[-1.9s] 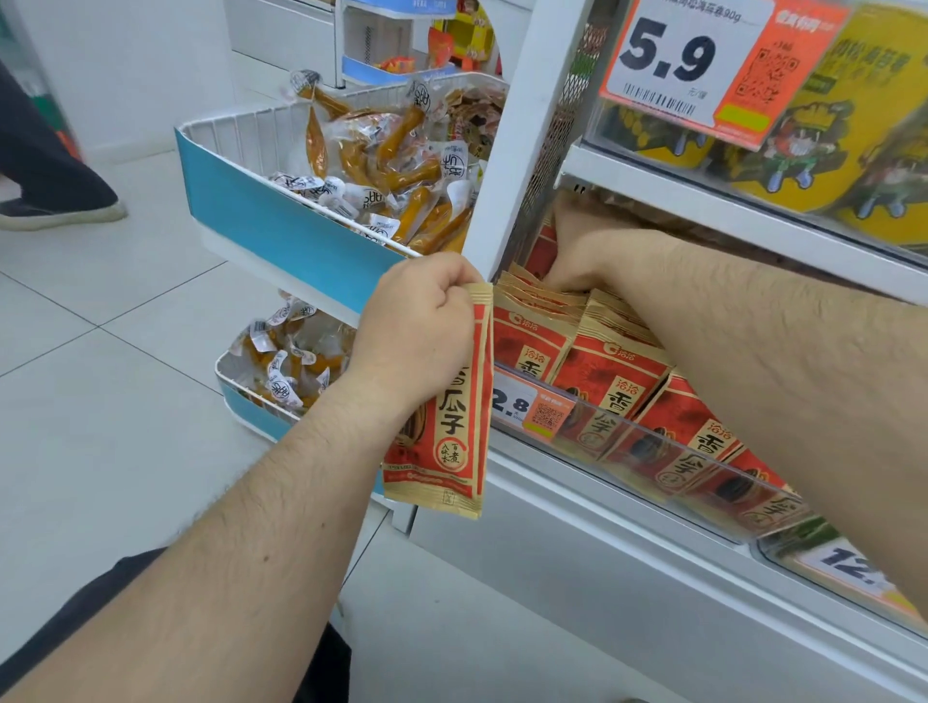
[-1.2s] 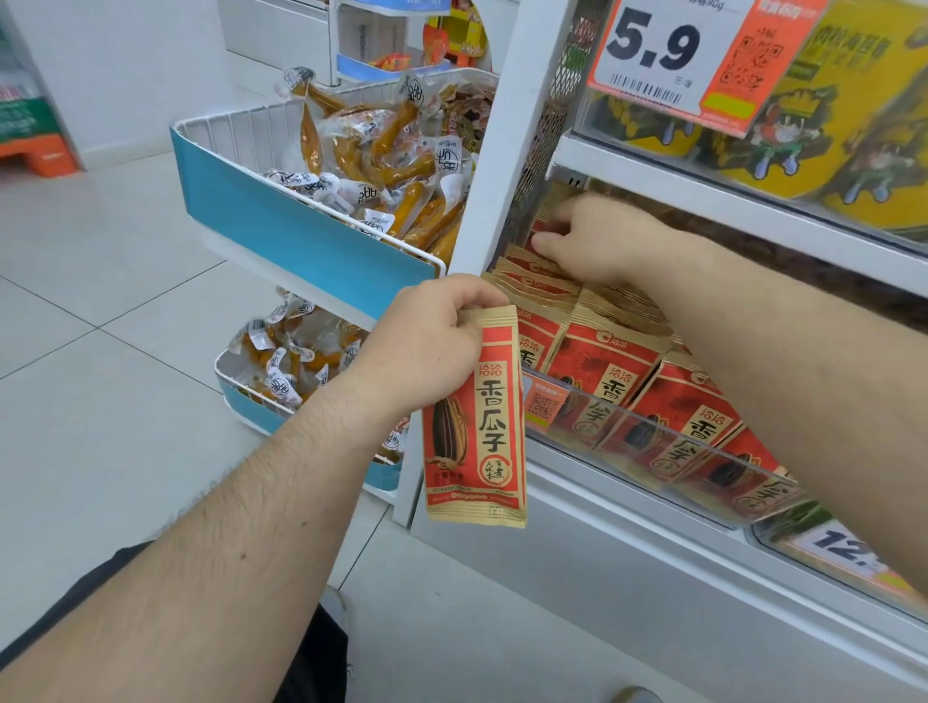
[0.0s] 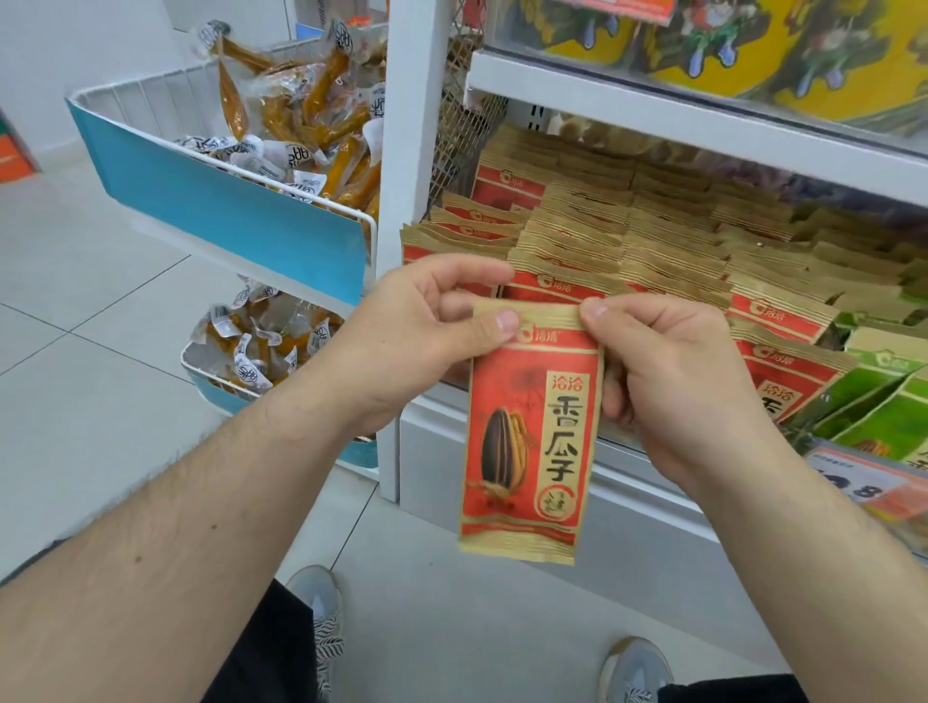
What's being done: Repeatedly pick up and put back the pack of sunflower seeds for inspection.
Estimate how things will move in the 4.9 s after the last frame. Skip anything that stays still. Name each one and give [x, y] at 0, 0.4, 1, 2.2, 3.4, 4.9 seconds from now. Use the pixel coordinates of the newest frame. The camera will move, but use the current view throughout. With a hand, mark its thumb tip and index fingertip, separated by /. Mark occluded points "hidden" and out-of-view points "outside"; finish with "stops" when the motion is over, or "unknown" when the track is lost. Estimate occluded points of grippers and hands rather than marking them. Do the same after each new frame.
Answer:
red and tan sunflower seed pack: [531, 432] [505, 326] [495, 319] [535, 422] [530, 307] [545, 371]
left hand: [514, 326]/[519, 286] [503, 296]/[502, 281] [494, 288]/[495, 277] [505, 340]/[531, 343] [422, 214]/[511, 279] [503, 212]/[494, 249]
right hand: [584, 298]/[569, 334] [546, 414]/[532, 387] [526, 439]/[504, 376] [586, 313]/[574, 357] [560, 333]/[519, 343] [580, 332]/[589, 359]

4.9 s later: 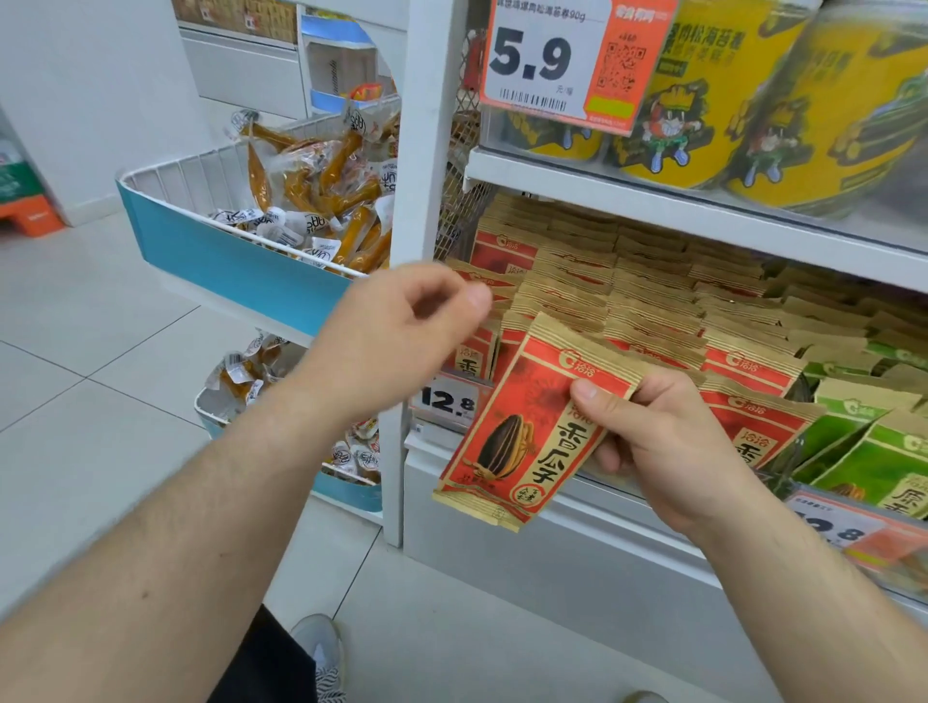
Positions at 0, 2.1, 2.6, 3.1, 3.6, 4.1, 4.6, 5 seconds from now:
red and tan sunflower seed pack: [536, 423] [484, 269] [477, 266] [470, 264] [497, 261] stops
red and tan sunflower seed pack: hidden [318, 239] [341, 375] [395, 421] [442, 445] [523, 503] [524, 436] [504, 381]
left hand: [496, 287]/[490, 316] [227, 209]/[199, 141] [311, 285]/[354, 260] [390, 325]/[426, 320] [465, 366]/[462, 333] [512, 384]/[500, 355] [511, 383]/[523, 373] [488, 392]/[502, 357]
right hand: [566, 388]/[576, 412] [500, 244]/[501, 247] unknown

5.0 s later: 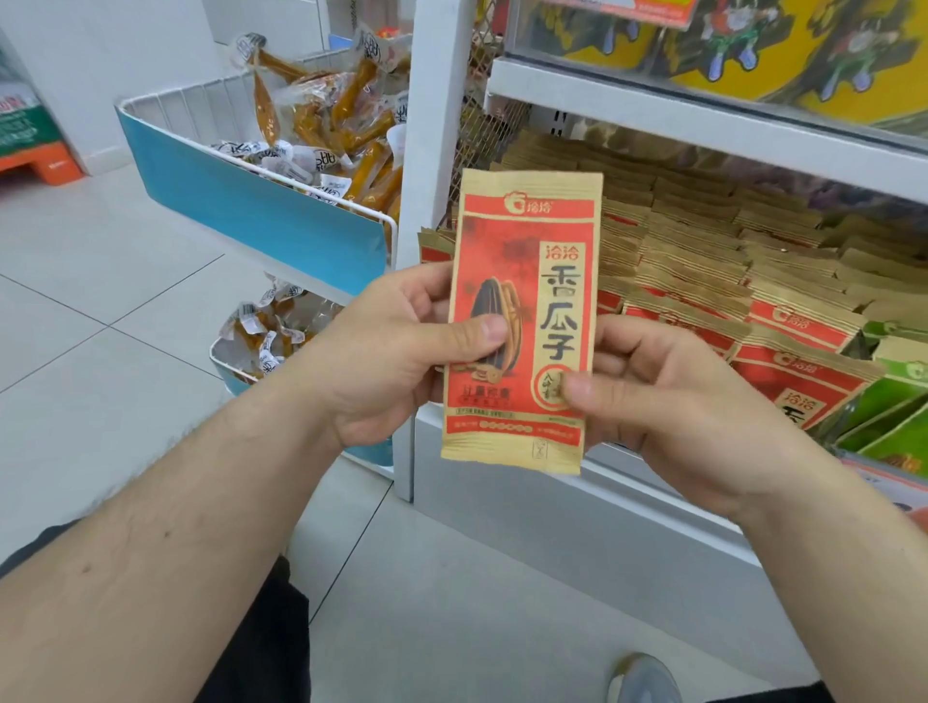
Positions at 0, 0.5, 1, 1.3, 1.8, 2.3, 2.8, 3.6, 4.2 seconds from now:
red and tan sunflower seed pack: [522, 322] [520, 312] [499, 345] [532, 433] [534, 411] [529, 369] [574, 329] [575, 372] [599, 114]
left hand: [503, 332]/[520, 297] [492, 325]/[520, 291] [529, 366]/[544, 331] [510, 444]/[569, 394] [519, 361]/[539, 352] [518, 360]/[535, 321] [555, 348]/[562, 323] [572, 376]/[580, 345] [532, 295]/[494, 242]
right hand: [544, 413]/[529, 362] [549, 454]/[522, 347] [487, 418]/[493, 354] [567, 341]/[556, 347] [578, 336]/[574, 356] [568, 372]/[544, 391] [536, 354]/[496, 365] [624, 322]/[632, 346] [663, 129]/[645, 69]

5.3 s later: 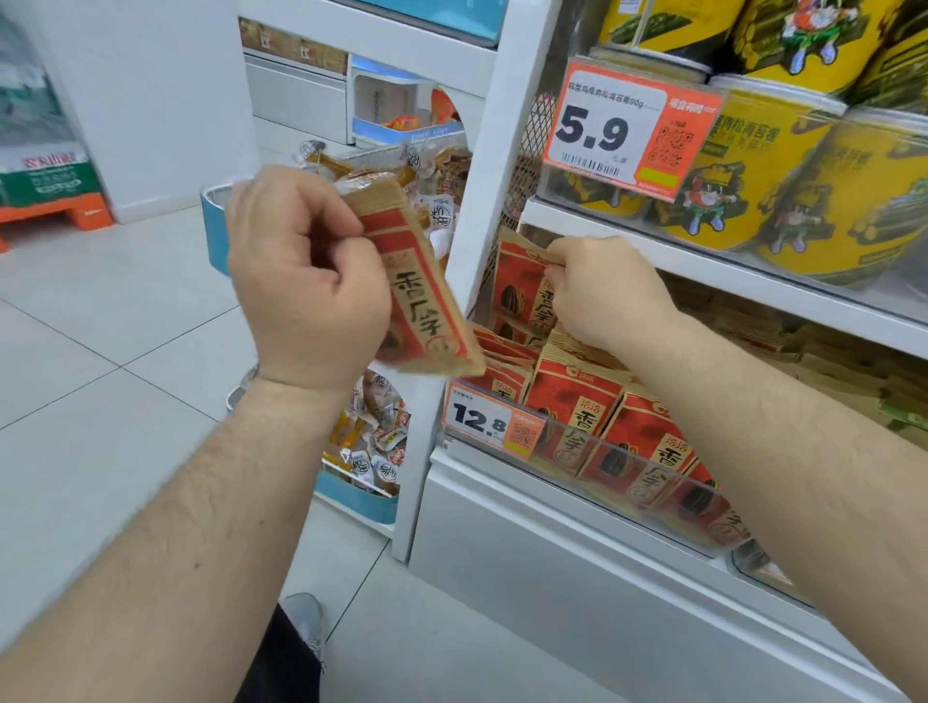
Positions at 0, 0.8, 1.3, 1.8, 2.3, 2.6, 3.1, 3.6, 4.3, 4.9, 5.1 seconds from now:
red and tan sunflower seed pack: [525, 287] [508, 298] [499, 304] [536, 308] stops
red and tan sunflower seed pack: [406, 278] [429, 433] [454, 415] [507, 454] [560, 497] [575, 480] [577, 430] [568, 423] [556, 451] [568, 449] [567, 443]
left hand: [325, 246]/[345, 224] [411, 344]/[419, 338] [426, 351]/[428, 340] [498, 377]/[480, 346] [549, 393]/[545, 363] [576, 422]/[582, 415] [558, 404]/[571, 413] [542, 392]/[558, 407] [563, 470]/[576, 428] [574, 429]/[579, 404] [563, 419]/[579, 401]

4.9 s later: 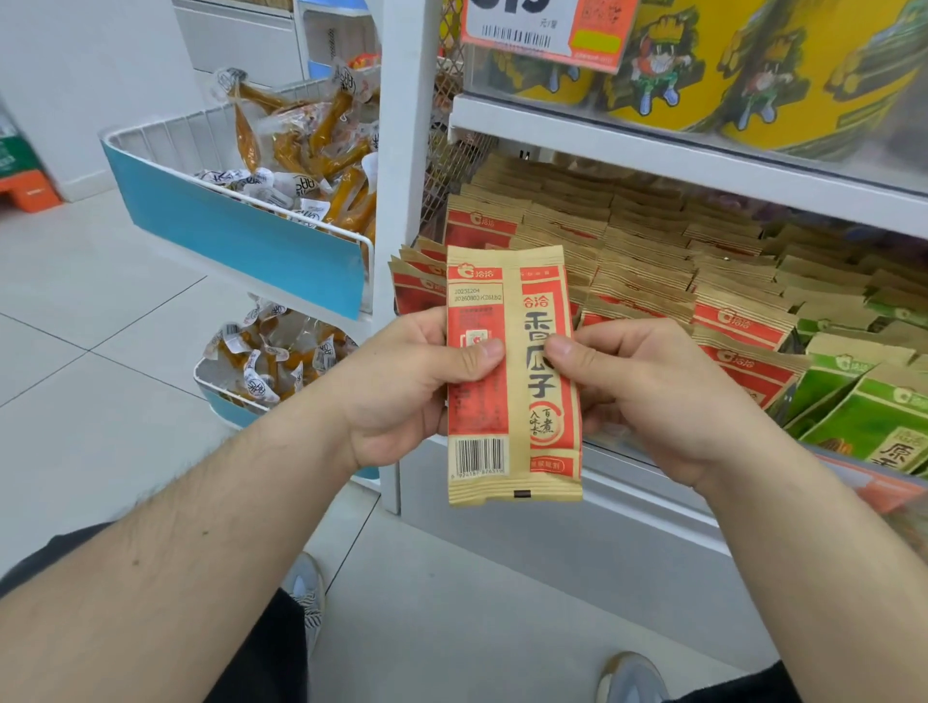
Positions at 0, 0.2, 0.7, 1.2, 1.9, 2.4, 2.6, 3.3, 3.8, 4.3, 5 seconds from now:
red and tan sunflower seed pack: [512, 375] [509, 368] [505, 365] [541, 340] [522, 365] [646, 90] [526, 128] [465, 216] [465, 226] [471, 213] [461, 241]
left hand: [517, 353]/[526, 327] [502, 343]/[525, 324] [491, 334]/[519, 320] [512, 345]/[524, 342] [496, 373]/[510, 322] [475, 275]/[463, 255] [484, 292]/[468, 260] [454, 270]/[455, 256] [453, 243]/[439, 268] [454, 230]/[456, 235] [418, 164]/[430, 188]
right hand: [544, 347]/[529, 379] [543, 362]/[516, 372] [542, 360]/[516, 370] [505, 358]/[458, 376] [542, 343]/[533, 337] [703, 93]/[669, 103] [562, 131]/[539, 108] [471, 213]/[484, 222] [463, 218]/[484, 212] [481, 215]/[498, 208] [493, 220]/[497, 233]

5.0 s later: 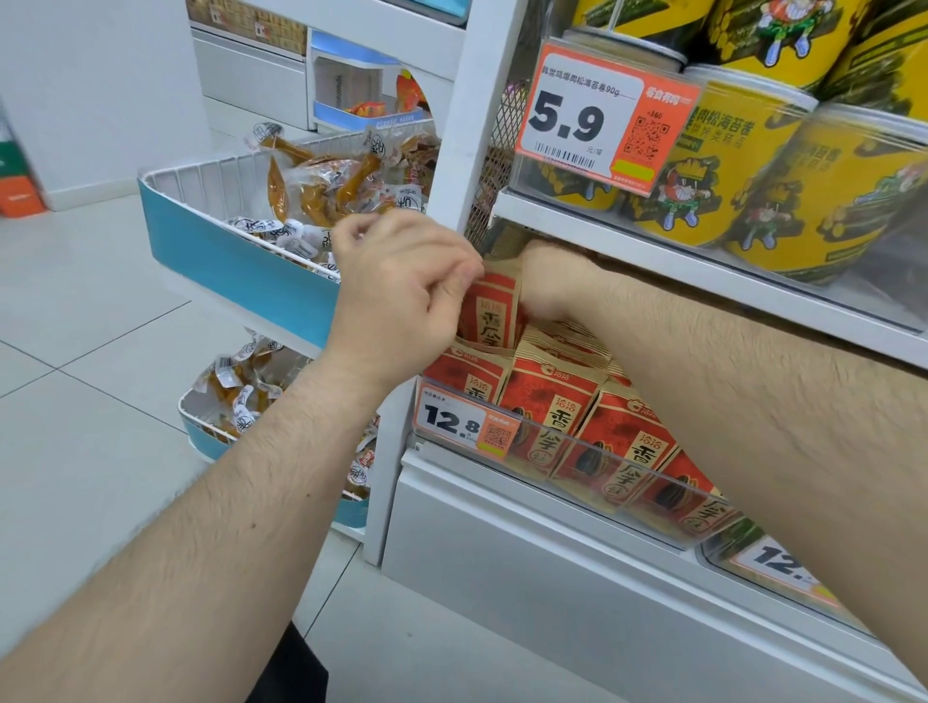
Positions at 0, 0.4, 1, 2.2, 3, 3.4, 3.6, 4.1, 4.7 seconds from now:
red and tan sunflower seed pack: [487, 307] [374, 225] [417, 398] [540, 534] [545, 425] [550, 407] [555, 403] [557, 384] [562, 492]
left hand: [474, 255]/[478, 273] [308, 184]/[289, 143] [402, 312]/[410, 289] [545, 407]/[555, 404] [554, 404]/[554, 381] [550, 434]/[552, 402] [547, 434]/[551, 399] [562, 415]/[521, 365] [566, 496]/[584, 461]
right hand: [515, 293]/[517, 305] [494, 291]/[486, 284] [490, 338]/[502, 315] [584, 413]/[590, 449] [572, 459]/[562, 479] [577, 518]/[555, 472] [597, 498]/[559, 467] [556, 471]/[569, 452] [611, 408]/[604, 438]

